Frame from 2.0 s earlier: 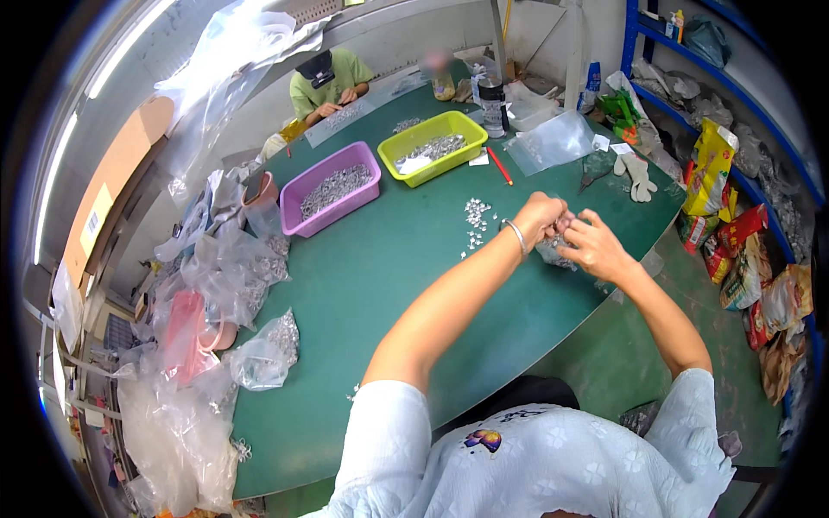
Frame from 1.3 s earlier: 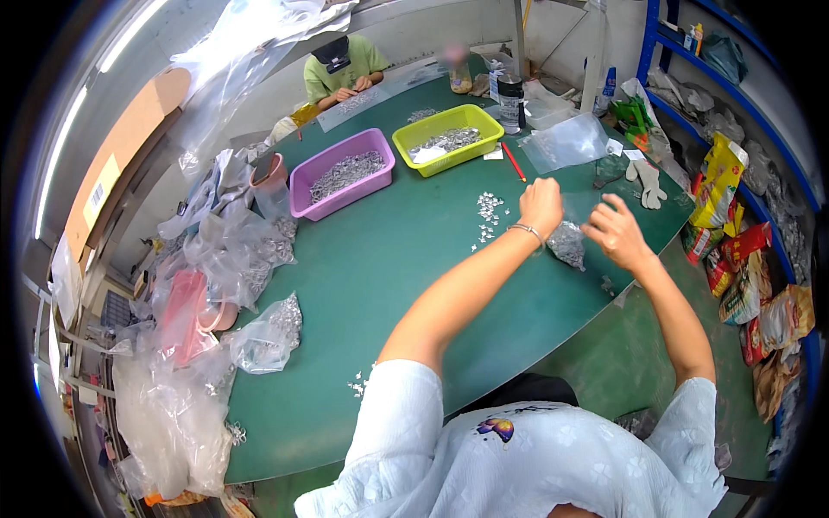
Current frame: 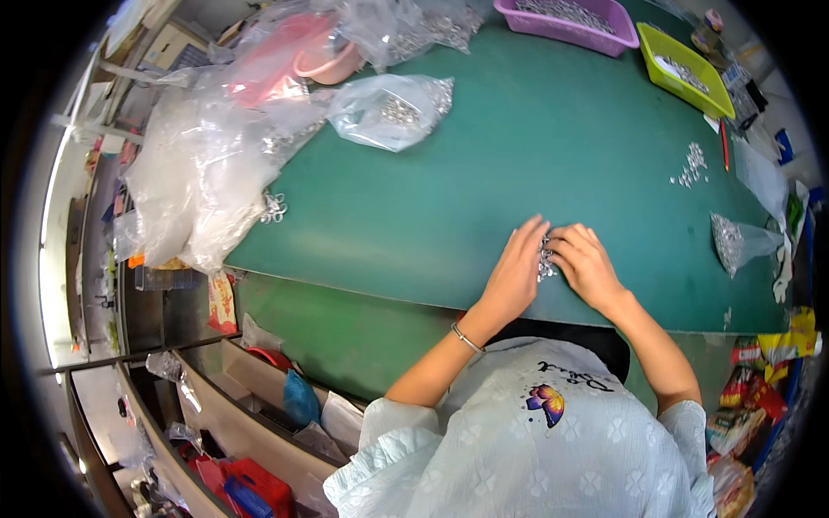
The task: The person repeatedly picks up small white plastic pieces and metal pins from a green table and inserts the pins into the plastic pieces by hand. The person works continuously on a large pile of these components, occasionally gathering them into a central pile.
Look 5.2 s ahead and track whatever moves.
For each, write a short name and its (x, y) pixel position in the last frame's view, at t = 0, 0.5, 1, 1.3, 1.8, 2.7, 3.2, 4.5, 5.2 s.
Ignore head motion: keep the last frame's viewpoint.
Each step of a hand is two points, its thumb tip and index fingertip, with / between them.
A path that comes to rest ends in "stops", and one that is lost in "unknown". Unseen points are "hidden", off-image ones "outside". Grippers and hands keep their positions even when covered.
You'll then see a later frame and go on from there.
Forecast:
small silver pinned piece: hidden (588, 261) (583, 293) (583, 303) (558, 300) (555, 305) (555, 309) hidden hidden
small silver pinned piece: hidden hidden (589, 254) (589, 254) (595, 263) (588, 291) (583, 302) hidden hidden
small silver pinned piece: hidden hidden (586, 263) (586, 263) (586, 263) (586, 263) (586, 263) (569, 310) hidden
small silver pinned piece: hidden (576, 268) (576, 268) (576, 268) (576, 268) (576, 268) (576, 268) (576, 268) (573, 290)
left hand: (536, 256)/(545, 224) (543, 296)/(547, 271) (573, 306)/(576, 288) (571, 305)/(575, 298) (566, 309)/(571, 290) (578, 307)/(583, 293) (573, 309)/(574, 305) (566, 300)/(573, 304) (570, 302)/(571, 286)
right hand: (555, 261)/(552, 248) (591, 265)/(594, 255) (584, 301)/(590, 289) (589, 305)/(594, 293) (595, 273)/(596, 262) (589, 300)/(594, 291) (590, 302)/(592, 297) (589, 282)/(592, 278) (577, 294)/(581, 290)

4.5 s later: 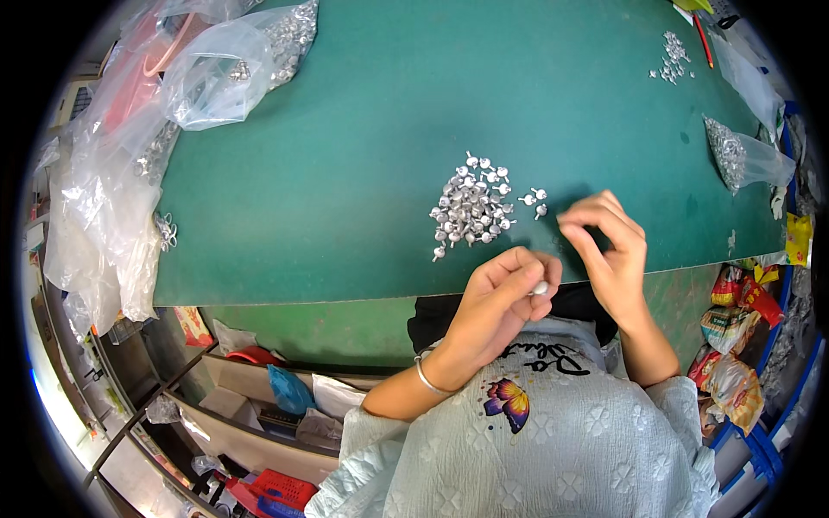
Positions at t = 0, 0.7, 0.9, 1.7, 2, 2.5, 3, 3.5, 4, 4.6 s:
small silver pinned piece: (540, 210) (543, 246) (543, 250) hidden hidden hidden hidden hidden hidden hidden
small silver pinned piece: (528, 199) (528, 199) (528, 199) (539, 226) (546, 246) (540, 240) hidden hidden hidden hidden
small silver pinned piece: (540, 194) (540, 194) (540, 194) (540, 194) (540, 194) (540, 194) (540, 194) (540, 194) (541, 203) (534, 252)
small bunch of silver pieces: hidden (505, 266) (501, 266) (498, 257) (500, 260) (491, 253) hidden hidden hidden (497, 267)
left hand: (534, 268)/(545, 273) (541, 261)/(539, 239) (535, 260)/(535, 245) (522, 251)/(521, 226) (536, 257)/(535, 238) (523, 254)/(524, 234) (478, 231)/(485, 217) (492, 257)/(508, 239) (510, 247)/(520, 224) (530, 267)/(530, 242)
right hand: (564, 229)/(568, 223) (549, 251)/(554, 245) (547, 257)/(554, 249) (548, 231)/(550, 220) (550, 251)/(554, 238) (549, 247)/(552, 233) outside (549, 209)/(552, 197) (551, 213)/(560, 193) (539, 257)/(547, 246)

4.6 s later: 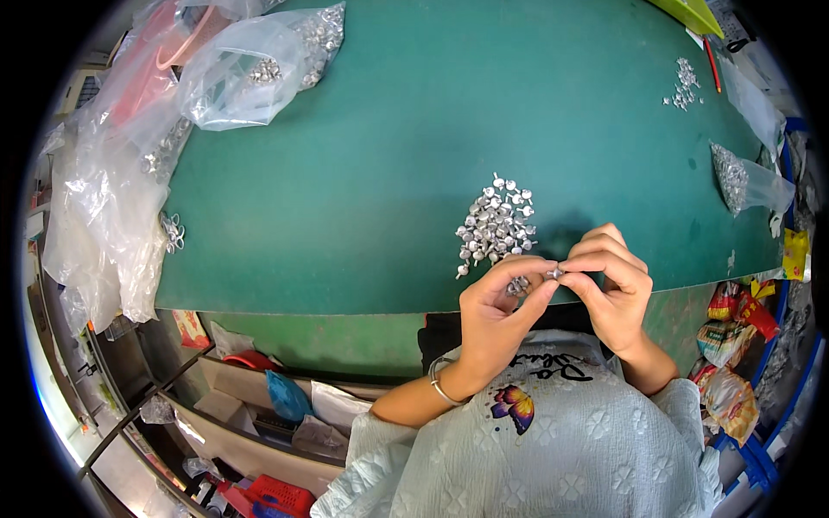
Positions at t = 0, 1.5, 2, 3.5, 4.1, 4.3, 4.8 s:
small silver pinned piece: hidden hidden hidden hidden (579, 246) (586, 258) (550, 286)
small bunch of silver pieces: (518, 286) (531, 289) hidden hidden (533, 271) (542, 285) (529, 299)
left hand: (549, 287)/(550, 263) (532, 264)/(544, 269) (536, 253)/(548, 260) (215, 496)/(222, 498) (577, 263)/(569, 232) (582, 270)/(580, 257) (537, 279)/(546, 284)
right hand: (558, 278)/(566, 268) (541, 188)/(542, 173) (540, 165)/(543, 159) (558, 228)/(552, 226) (585, 240)/(584, 238) (587, 257)/(589, 254) (539, 216)/(538, 204)

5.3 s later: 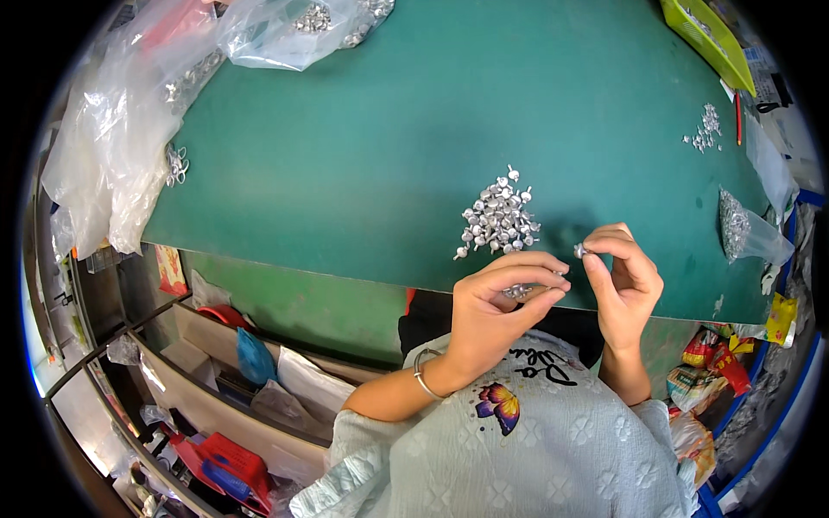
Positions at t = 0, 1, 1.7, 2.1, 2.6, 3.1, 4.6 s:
small silver pinned piece: (579, 250) (579, 221) stops
small silver pinned piece: hidden hidden (577, 277) (579, 300) (584, 308) (635, 243) (779, 256)
small bunch of silver pieces: (518, 291) (529, 273) (532, 290) (532, 309) (539, 316) (511, 295) hidden
left hand: (549, 295)/(554, 280) (551, 281)/(558, 244) (568, 296)/(571, 258) (566, 310)/(579, 286) (568, 318)/(583, 301) (537, 293)/(548, 279) (520, 253)/(530, 242)
right hand: (580, 256)/(587, 246) (588, 228)/(594, 224) (582, 274)/(592, 266) (577, 303)/(594, 296) (582, 313)/(598, 310) (640, 247)/(645, 252) (780, 258)/(780, 261)

